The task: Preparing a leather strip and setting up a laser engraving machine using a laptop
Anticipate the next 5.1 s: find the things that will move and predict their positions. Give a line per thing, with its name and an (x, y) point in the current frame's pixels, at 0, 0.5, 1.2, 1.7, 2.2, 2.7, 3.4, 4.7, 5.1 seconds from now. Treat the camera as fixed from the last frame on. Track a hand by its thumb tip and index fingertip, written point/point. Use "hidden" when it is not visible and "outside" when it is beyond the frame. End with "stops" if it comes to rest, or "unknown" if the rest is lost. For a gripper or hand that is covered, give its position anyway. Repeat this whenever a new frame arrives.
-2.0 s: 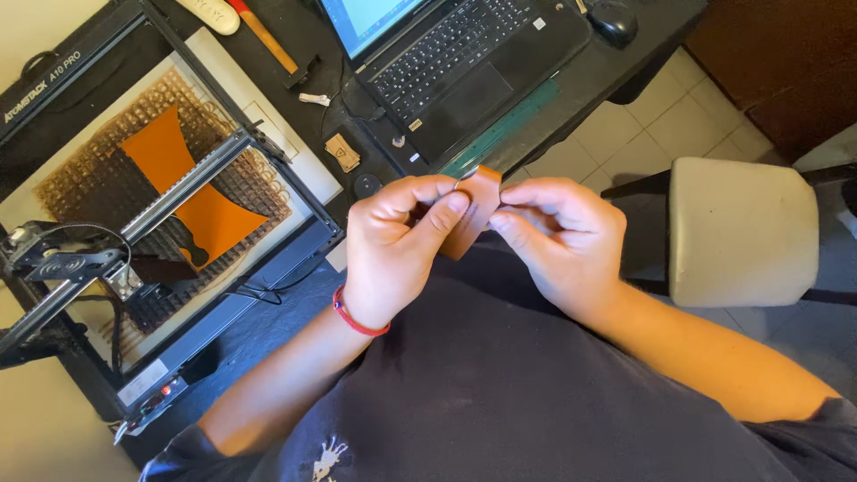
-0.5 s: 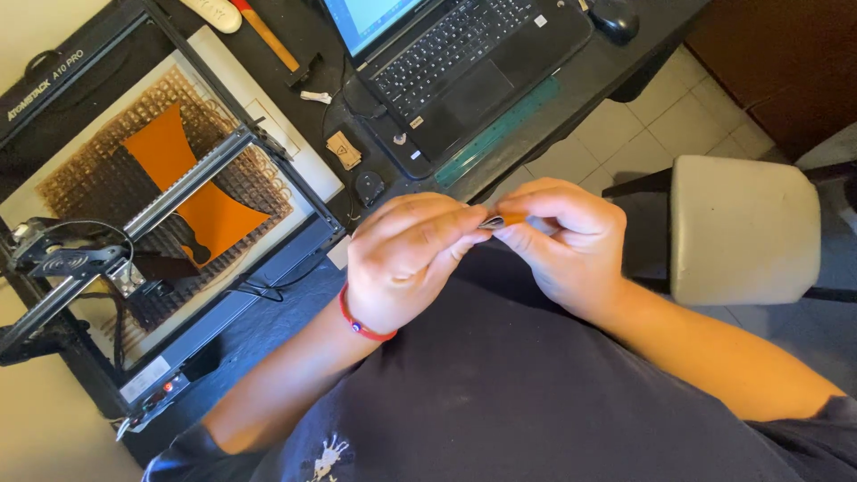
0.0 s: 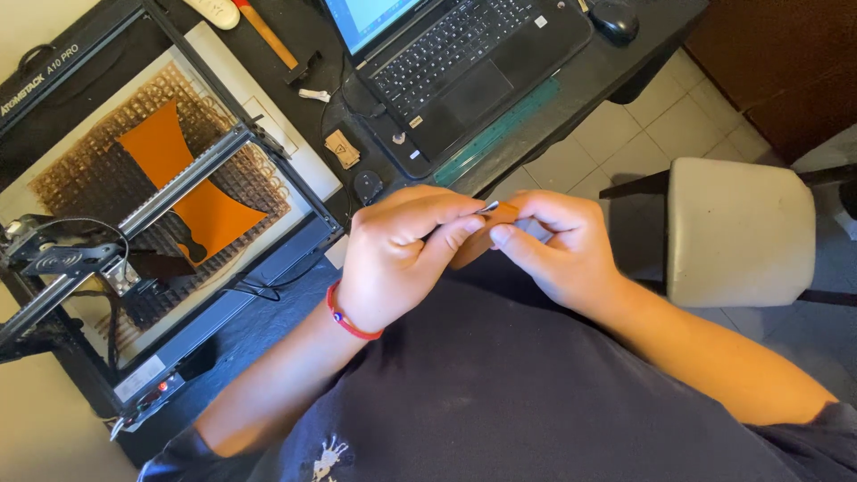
engraved brown leather strip: (485, 228) (487, 225) (499, 219) (483, 235) (471, 231) (468, 236) (473, 234) (467, 253) (469, 259)
left hand: (480, 214)/(482, 207) (475, 211)/(484, 202) (472, 216)/(483, 212) (472, 213)/(479, 220) (464, 203)/(474, 217) (467, 208)/(467, 228) (469, 207)/(468, 229) (472, 241)/(478, 247) (488, 239)/(440, 258)
right hand: (488, 230)/(497, 237) (495, 219)/(506, 230) (483, 230)/(490, 241) (488, 227)/(493, 235) (492, 250)/(487, 167) (475, 259)/(476, 202) (486, 241)/(481, 201) (482, 249)/(474, 210) (483, 247)/(472, 210)

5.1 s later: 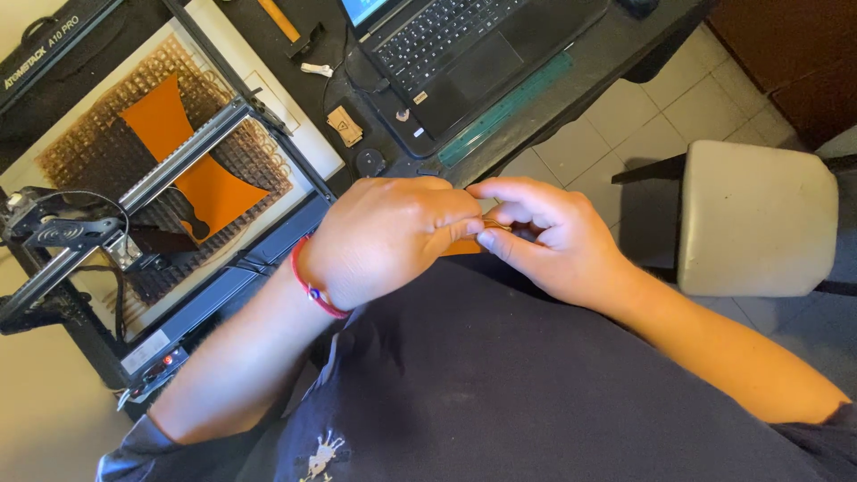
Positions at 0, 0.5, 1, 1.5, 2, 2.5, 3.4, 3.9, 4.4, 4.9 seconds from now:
engraved brown leather strip: (469, 238) (442, 219) (434, 205) (436, 226) (463, 231) (464, 241) (468, 242) (474, 237) (464, 217) (484, 192)
left hand: (488, 217)/(439, 236) (409, 221)/(425, 170) (371, 182)/(372, 154) (437, 231)/(426, 205) (469, 227)/(462, 230) (466, 228)/(454, 239) (466, 243)/(463, 241) (471, 238)/(465, 233) (459, 235)/(474, 189) (422, 195)/(435, 140)
right hand: (484, 226)/(474, 187) (499, 224)/(491, 177) (488, 226)/(481, 173) (478, 234)/(464, 183) (476, 249)/(460, 206) (485, 246)/(492, 247) (478, 249)/(484, 249) (481, 246)/(489, 245) (511, 218)/(510, 222) (533, 194)/(523, 194)

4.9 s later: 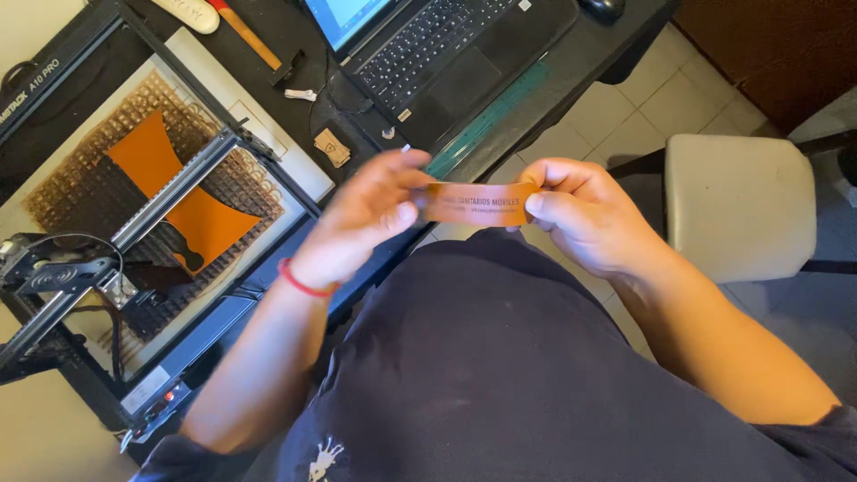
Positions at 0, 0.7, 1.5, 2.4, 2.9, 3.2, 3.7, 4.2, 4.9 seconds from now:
engraved brown leather strip: (475, 204) (494, 183) (480, 183) (417, 220) (388, 230) (390, 230) (392, 232) (391, 238) (415, 251)
left hand: (416, 211)/(424, 157) (432, 188)/(443, 149) (416, 171)/(426, 159) (354, 231)/(356, 221) (318, 257)/(318, 244) (324, 260)/(322, 245) (330, 256)/(329, 242) (327, 258)/(333, 251) (355, 278)/(363, 269)
right hand: (523, 202)/(514, 202) (554, 190)/(544, 188) (532, 193)/(529, 200) (465, 202)/(464, 209) (436, 201)/(434, 214) (442, 197)/(438, 209) (444, 204)/(444, 213) (434, 210)/(436, 223) (463, 223)/(483, 223)

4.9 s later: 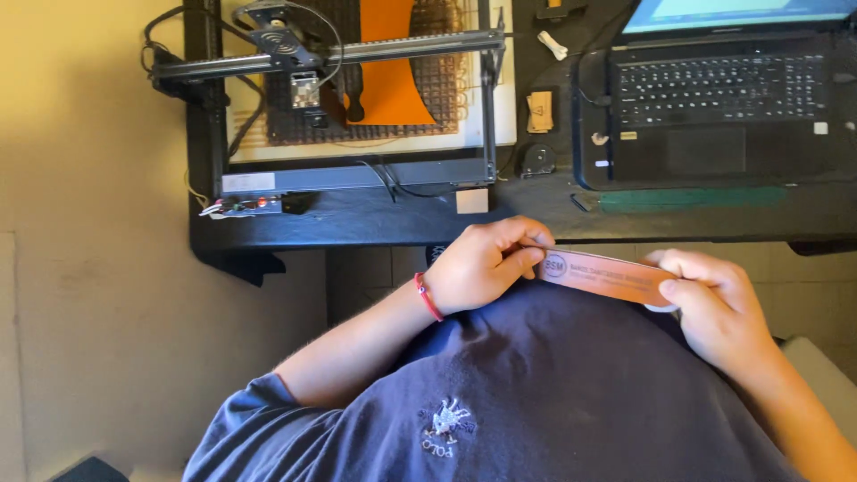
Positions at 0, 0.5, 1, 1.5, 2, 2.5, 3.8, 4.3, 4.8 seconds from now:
engraved brown leather strip: (605, 276) (612, 262) (611, 247) (595, 231) (428, 151) (403, 141) (382, 131) (380, 128) (389, 133)
left hand: (534, 253)/(548, 253) (409, 131)/(385, 107) (415, 127)/(381, 112) (388, 141)/(383, 127) (302, 110)/(309, 115) (306, 40)/(323, 56) (339, 77)/(352, 92) (354, 104)/(357, 108) (360, 129)/(363, 128)
right hand: (666, 287)/(689, 303) (656, 271)/(643, 281) (648, 259)/(644, 274) (629, 244)/(630, 260) (446, 146)/(446, 160) (400, 129)/(404, 136) (378, 124)/(381, 137) (376, 123)/(375, 132) (394, 123)/(399, 129)

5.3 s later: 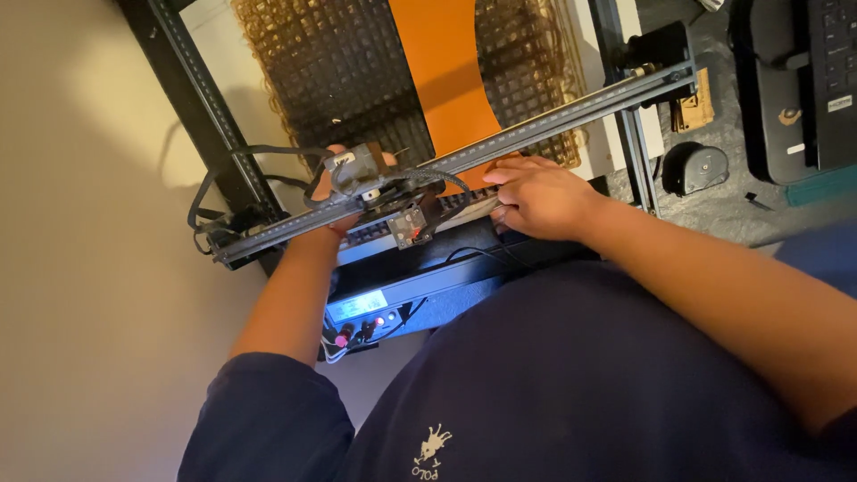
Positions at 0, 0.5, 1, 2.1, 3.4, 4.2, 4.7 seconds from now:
engraved brown leather strip: (501, 218) (502, 220) (541, 211) (802, 308) (530, 215) (532, 207) (530, 205)
orange leather sheet: (450, 78) (450, 78) (450, 78) (450, 78) (450, 78) (451, 63) (445, 60)
left hand: (387, 181)/(372, 173) (354, 200)/(331, 201) (417, 241)/(389, 248) (425, 233)/(416, 188) (265, 137)/(291, 151) outside outside
right hand: (492, 214)/(508, 208) (493, 213)/(512, 208) (572, 217)/(574, 226) (843, 320)/(851, 335) (535, 197)/(529, 207) (543, 209)/(544, 215) (539, 208)/(541, 217)

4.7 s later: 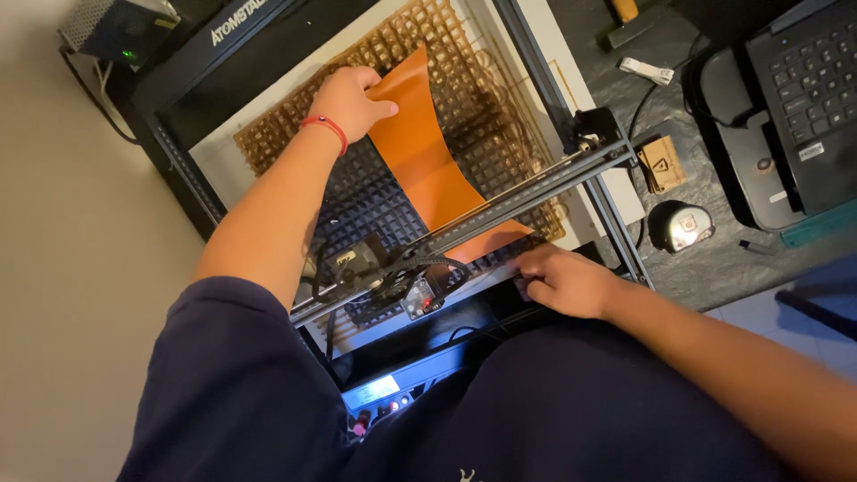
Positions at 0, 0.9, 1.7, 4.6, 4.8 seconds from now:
engraved brown leather strip: (524, 284) (522, 290) (524, 292) outside outside
left hand: (395, 104)/(378, 78) (386, 91)/(383, 96) (339, 85)/(321, 104) (434, 408)/(400, 421) (416, 433)/(379, 454)
right hand: (533, 286)/(536, 293) (533, 288)/(539, 294) (531, 290)/(537, 297) outside outside

